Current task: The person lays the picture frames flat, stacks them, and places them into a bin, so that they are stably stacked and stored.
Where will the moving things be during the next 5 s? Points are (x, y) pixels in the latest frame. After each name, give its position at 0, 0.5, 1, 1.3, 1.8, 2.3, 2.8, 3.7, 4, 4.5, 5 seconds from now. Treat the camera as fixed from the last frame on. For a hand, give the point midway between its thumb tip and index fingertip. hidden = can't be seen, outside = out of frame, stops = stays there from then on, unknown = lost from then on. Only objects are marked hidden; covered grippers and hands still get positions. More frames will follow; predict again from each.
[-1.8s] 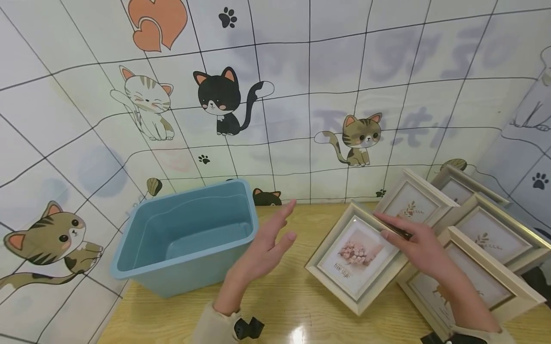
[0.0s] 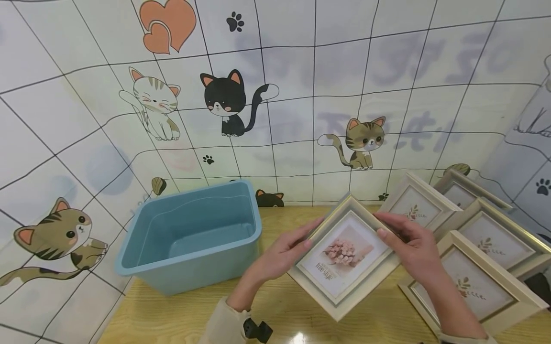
cream picture frame with pink flower print: (344, 255) (350, 253) (336, 267) (328, 280) (325, 297) stops
left hand: (321, 230) (313, 242) (304, 241) (301, 247) (300, 265) stops
right hand: (382, 223) (390, 228) (375, 253) (367, 270) (364, 292) (363, 297) (364, 301) (376, 283) (424, 252) (496, 236) (477, 250)

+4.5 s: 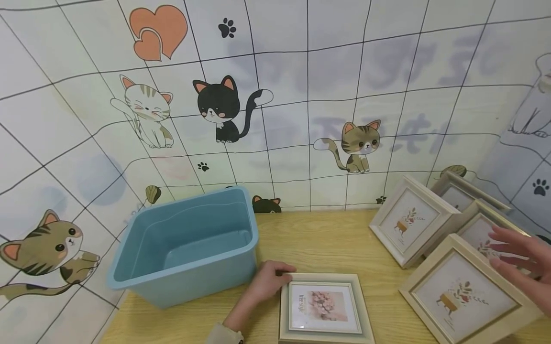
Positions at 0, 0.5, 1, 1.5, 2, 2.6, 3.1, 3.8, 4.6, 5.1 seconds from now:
light wood picture frame with deer print: (463, 294) (463, 294) (455, 293) (403, 293) (352, 290) (345, 296) (350, 288) (351, 277) (331, 284) (325, 298)
left hand: (298, 275) (298, 275) (300, 268) (321, 242) (341, 249) (343, 261) (332, 261) (321, 257) (303, 254) (300, 267)
right hand: (495, 238) (476, 253) (477, 260) (436, 258) (382, 255) (377, 258) (387, 253) (388, 244) (372, 273) (367, 291)

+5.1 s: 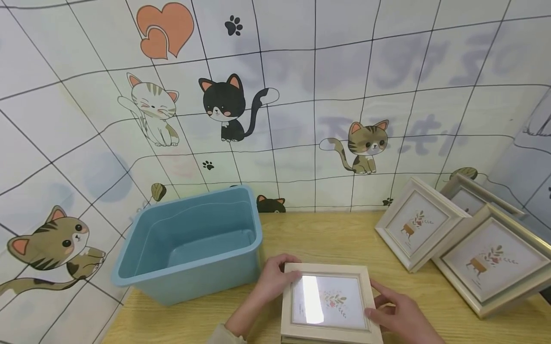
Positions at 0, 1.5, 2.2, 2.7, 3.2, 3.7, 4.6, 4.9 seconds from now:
white picture frame with deer print: (417, 223) (417, 223) (417, 223) (417, 223) (415, 224) (407, 222) (377, 260) (359, 279)
left hand: (304, 269) (303, 273) (302, 273) (303, 273) (303, 273) (303, 268) (315, 243) (324, 240)
right hand: (372, 295) (370, 303) (408, 233) (439, 184) (436, 194) (437, 195) (414, 227) (394, 242)

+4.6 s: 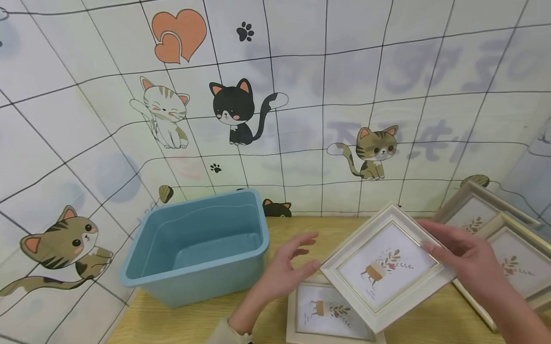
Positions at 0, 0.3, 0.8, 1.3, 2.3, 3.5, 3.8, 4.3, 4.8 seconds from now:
white picture frame with deer print: (387, 267) (369, 286) (357, 293) (353, 294) (360, 289) (347, 292) (338, 302) (335, 305) (334, 306)
left hand: (323, 248) (332, 244) (345, 250) (343, 255) (338, 260) (316, 257) (312, 263) (311, 267) (310, 269)
right hand: (425, 233) (405, 248) (391, 255) (386, 256) (397, 253) (393, 286) (382, 304) (379, 311) (378, 311)

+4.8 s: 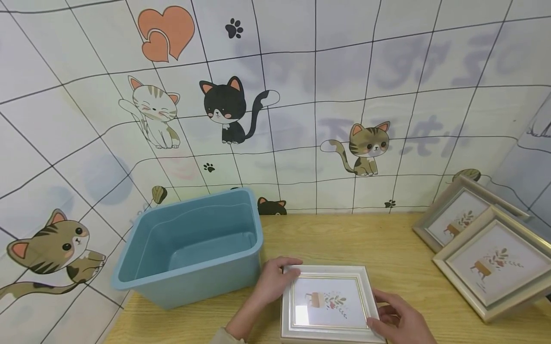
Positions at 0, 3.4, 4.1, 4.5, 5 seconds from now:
white picture frame with deer print: (329, 303) (291, 277) stops
gold-edged picture frame with deer print: (494, 261) hidden (389, 305) (374, 308) (373, 310)
left hand: (305, 267) (308, 252) (355, 263) (366, 274) (365, 274)

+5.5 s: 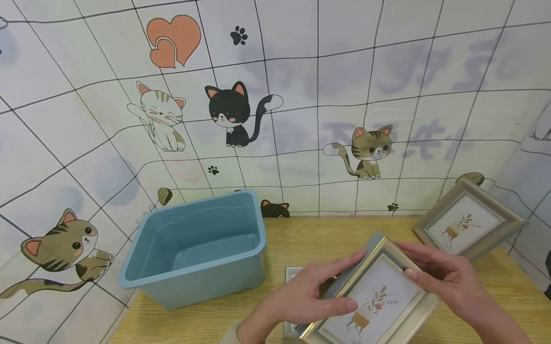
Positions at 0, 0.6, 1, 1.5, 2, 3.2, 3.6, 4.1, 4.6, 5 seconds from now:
gold-edged picture frame with deer print: (374, 306) (375, 291) (375, 278) (350, 285) (336, 298) stops
gray-brown picture frame with deer print: (463, 225) (463, 225) (463, 225) (463, 225) (463, 225) (463, 225) (463, 225) (457, 224) (449, 224) (443, 224)
left hand: (363, 277) (352, 274) (342, 263) (317, 251) (309, 260) (308, 263) (308, 263) (308, 263) (308, 262) (315, 245)
right hand: (408, 257) (412, 248) (417, 242) (394, 268) (380, 291) (472, 196) (499, 180) unknown

